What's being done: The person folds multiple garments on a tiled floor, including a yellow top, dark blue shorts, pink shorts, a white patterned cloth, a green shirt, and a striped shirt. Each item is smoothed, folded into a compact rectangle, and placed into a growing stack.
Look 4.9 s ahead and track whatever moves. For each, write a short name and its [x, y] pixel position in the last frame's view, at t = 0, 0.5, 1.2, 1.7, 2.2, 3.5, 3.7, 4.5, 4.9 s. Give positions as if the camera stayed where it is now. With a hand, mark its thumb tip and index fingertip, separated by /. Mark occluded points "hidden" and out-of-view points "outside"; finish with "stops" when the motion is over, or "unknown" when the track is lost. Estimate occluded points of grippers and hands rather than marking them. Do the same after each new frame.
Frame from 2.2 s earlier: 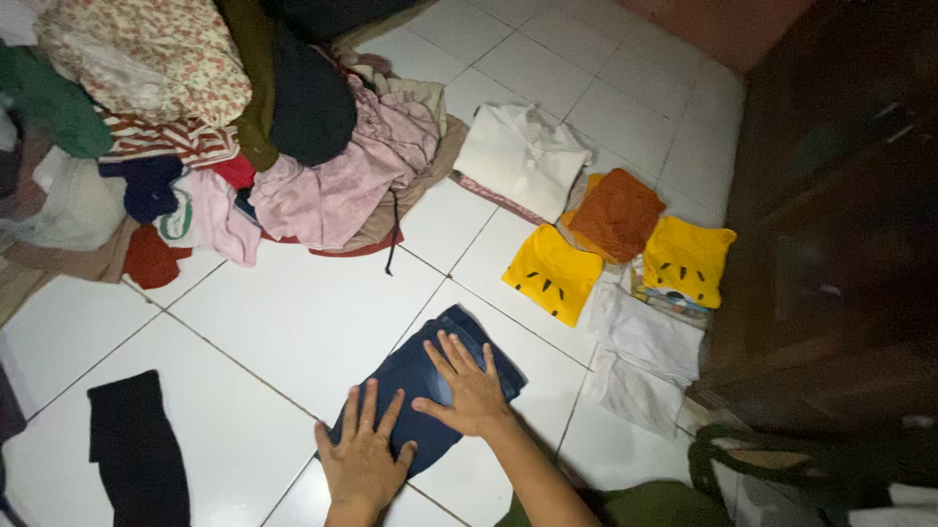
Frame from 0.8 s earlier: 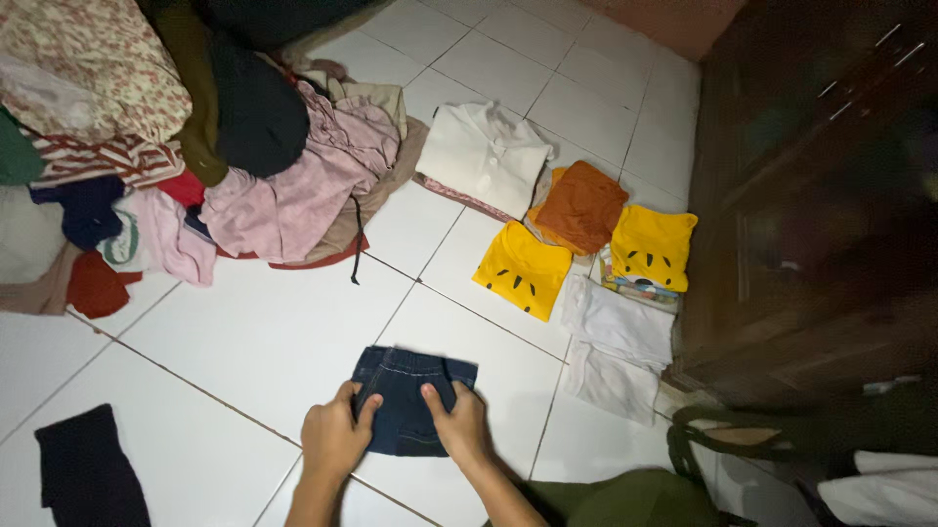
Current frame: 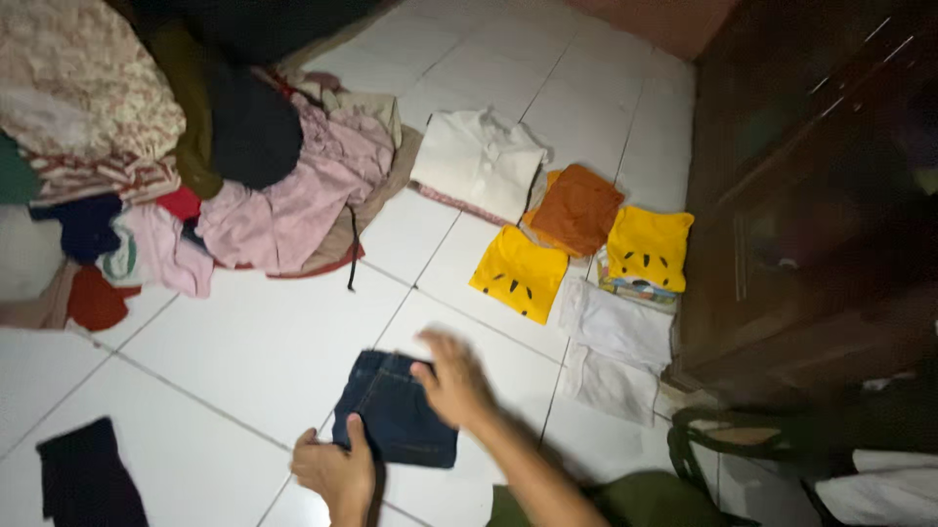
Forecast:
dark blue denim shorts: [399, 408] [418, 423] [514, 333] [601, 189] [600, 185] [596, 205] stops
pink underwear with navy waistband: [169, 252] [169, 252] [169, 252] [169, 252] [169, 252] [169, 252] [169, 252] [169, 252] [192, 253]
left hand: [356, 418]/[309, 435] [413, 431]/[398, 417] [489, 362]/[469, 323] [568, 201]/[550, 195] [576, 201]/[571, 170] [346, 405]/[300, 356] [323, 424]/[274, 382] [255, 391]/[186, 365] [274, 391]/[212, 369]
right hand: [414, 369]/[422, 337] [446, 390]/[443, 392] [565, 341]/[550, 314] [634, 195]/[632, 188] [608, 189]/[628, 158] [354, 389]/[361, 327] [328, 426]/[332, 363] [259, 370]/[247, 338] [211, 333]/[211, 300]

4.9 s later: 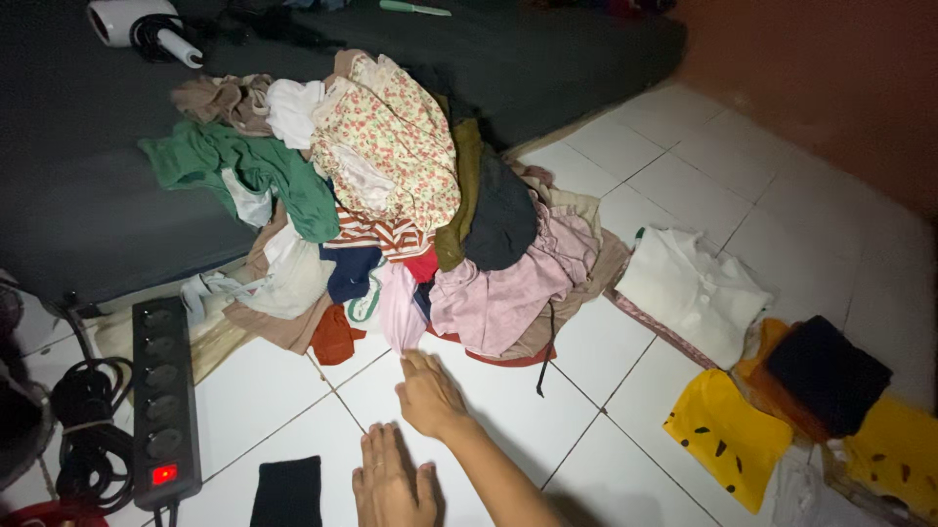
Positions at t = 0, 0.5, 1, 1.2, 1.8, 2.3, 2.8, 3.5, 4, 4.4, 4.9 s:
pink underwear with navy waistband: [399, 310] [418, 451] outside outside outside outside outside [543, 499] outside outside outside
left hand: [426, 466]/[383, 422] [453, 505]/[432, 453] outside outside outside [464, 503]/[490, 495] outside [457, 522]/[472, 493] [429, 490]/[406, 491] [408, 486]/[393, 498] outside
right hand: [398, 390]/[404, 358] outside outside/[666, 491] outside/[683, 515] outside outside outside outside outside outside outside

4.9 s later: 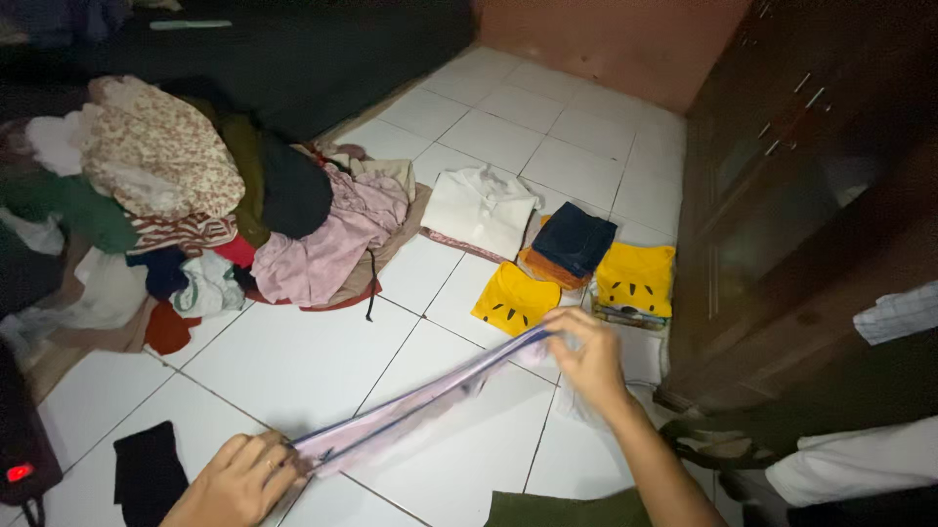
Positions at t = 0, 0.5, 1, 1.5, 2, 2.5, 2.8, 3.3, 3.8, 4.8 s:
pink underwear with navy waistband: [418, 405] [408, 412] [401, 412] [391, 415] [387, 412] [393, 415] [385, 412] [384, 425] [334, 426] [327, 430]
left hand: [295, 487]/[296, 462] [187, 448]/[194, 426] [310, 380]/[304, 339] [399, 501]/[402, 483] [398, 451]/[387, 437] [375, 411]/[366, 390] [404, 425]/[391, 388] [461, 374]/[441, 353] [361, 376]/[384, 370] [387, 433]/[354, 402]
right hand: [549, 339]/[543, 335] [589, 364]/[583, 349] [480, 341]/[488, 320] [449, 485]/[434, 474] [433, 437]/[437, 430] [413, 386]/[416, 360] [405, 424]/[401, 388] [473, 373]/[487, 364] [373, 388]/[375, 384] [363, 440]/[354, 409]

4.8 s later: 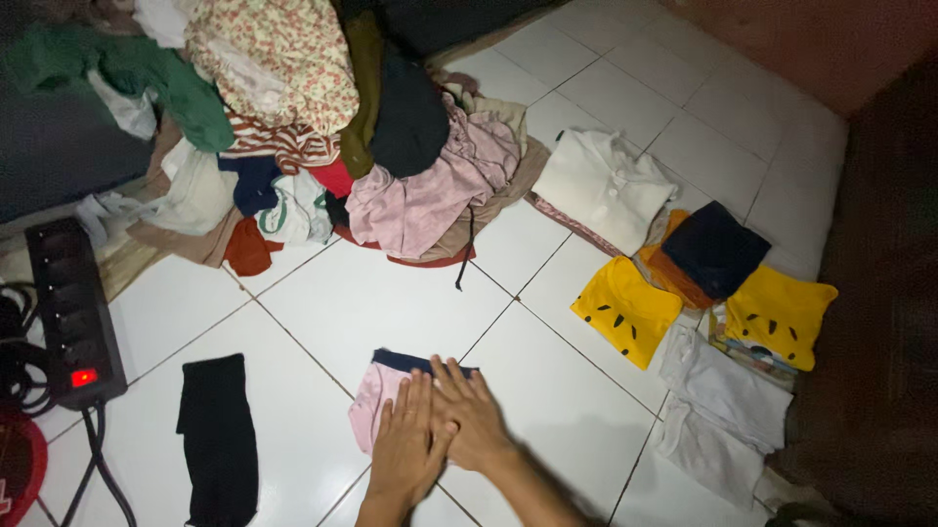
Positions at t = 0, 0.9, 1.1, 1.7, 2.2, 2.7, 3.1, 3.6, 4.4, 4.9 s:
pink underwear with navy waistband: [393, 398] [491, 418] [490, 411] [485, 413] [488, 402] [481, 408] [535, 423] [678, 521] [683, 520] [690, 512]
left hand: [458, 422]/[425, 375] [492, 441]/[483, 414] [473, 413]/[463, 407] [468, 403]/[442, 394] [505, 428]/[495, 381] [463, 421]/[432, 407] [511, 424]/[482, 397] [672, 509]/[648, 465] [640, 481]/[630, 449] [458, 473]/[440, 431]
right hand: [428, 419]/[423, 382] [521, 411]/[523, 412] [519, 377]/[521, 393] [522, 386]/[533, 381] [498, 425]/[496, 380] [522, 417]/[541, 408] [580, 441]/[604, 424] outside [719, 503]/[744, 491] [477, 480]/[487, 433]

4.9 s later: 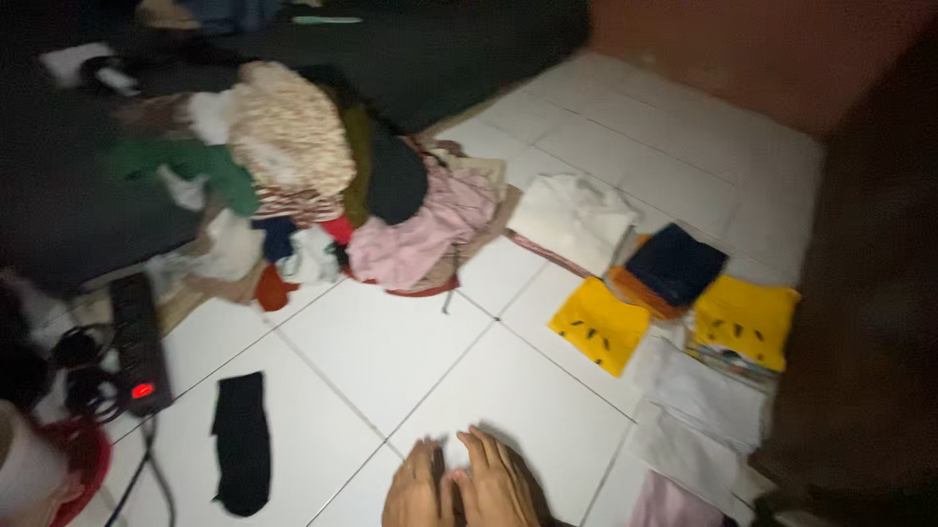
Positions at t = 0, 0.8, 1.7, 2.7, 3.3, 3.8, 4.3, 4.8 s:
white patterned underwear with green trim: [309, 256] [309, 256] [351, 303] [427, 428] [477, 445] [487, 463] [493, 479] [475, 478]
left hand: [446, 475]/[429, 438] [300, 297]/[281, 279] [347, 346]/[329, 332] [486, 486]/[448, 434] [477, 440]/[488, 430] [474, 461]/[464, 437] [484, 479]/[466, 463] [419, 438]/[472, 425]
right hand: [457, 473]/[465, 432] [323, 309]/[322, 286] [362, 335]/[356, 323] [499, 467]/[502, 454] [524, 426]/[530, 384] [527, 452]/[524, 454] [522, 459]/[526, 462] [518, 491]/[539, 456]

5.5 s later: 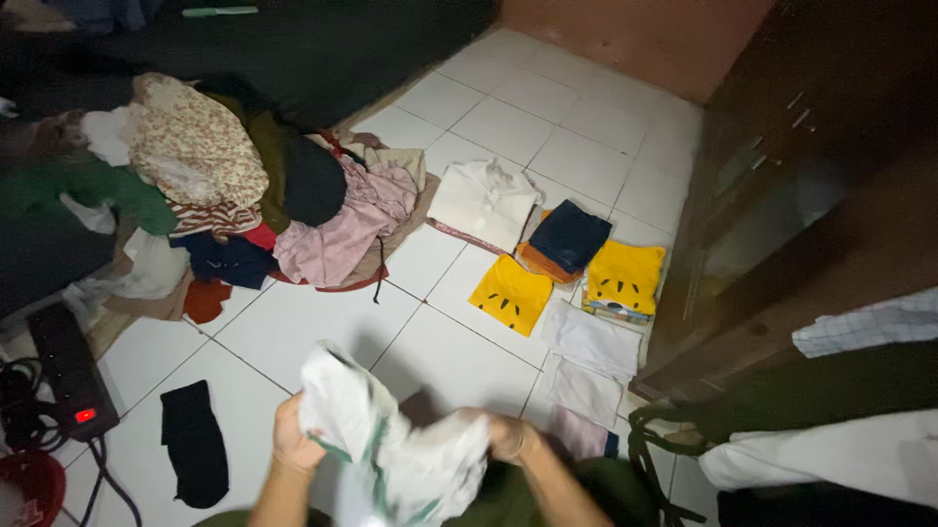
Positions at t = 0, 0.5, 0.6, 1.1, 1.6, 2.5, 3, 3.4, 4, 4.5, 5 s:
white patterned underwear with green trim: [393, 446] [417, 446] [419, 444] [440, 423] [439, 403] [401, 363] [409, 354] [414, 390] [413, 372] [412, 376] [411, 368]
left hand: [317, 399]/[338, 379] [421, 444]/[439, 437] [422, 430]/[428, 432] [370, 410]/[380, 438] [377, 410]/[375, 399] [276, 347]/[284, 322] [274, 371]/[277, 366] [288, 366]/[272, 342] [349, 351]/[337, 329] [390, 462]/[406, 439] [398, 442]/[400, 430]
right hand: [452, 446]/[427, 432] [448, 452]/[442, 434] [451, 434]/[445, 418] [502, 373]/[504, 377] [518, 362]/[512, 347] [524, 342]/[509, 339] [532, 326]/[539, 310] [525, 332]/[529, 331] [455, 327]/[469, 303] [455, 448]/[451, 434] [459, 416]/[460, 413]

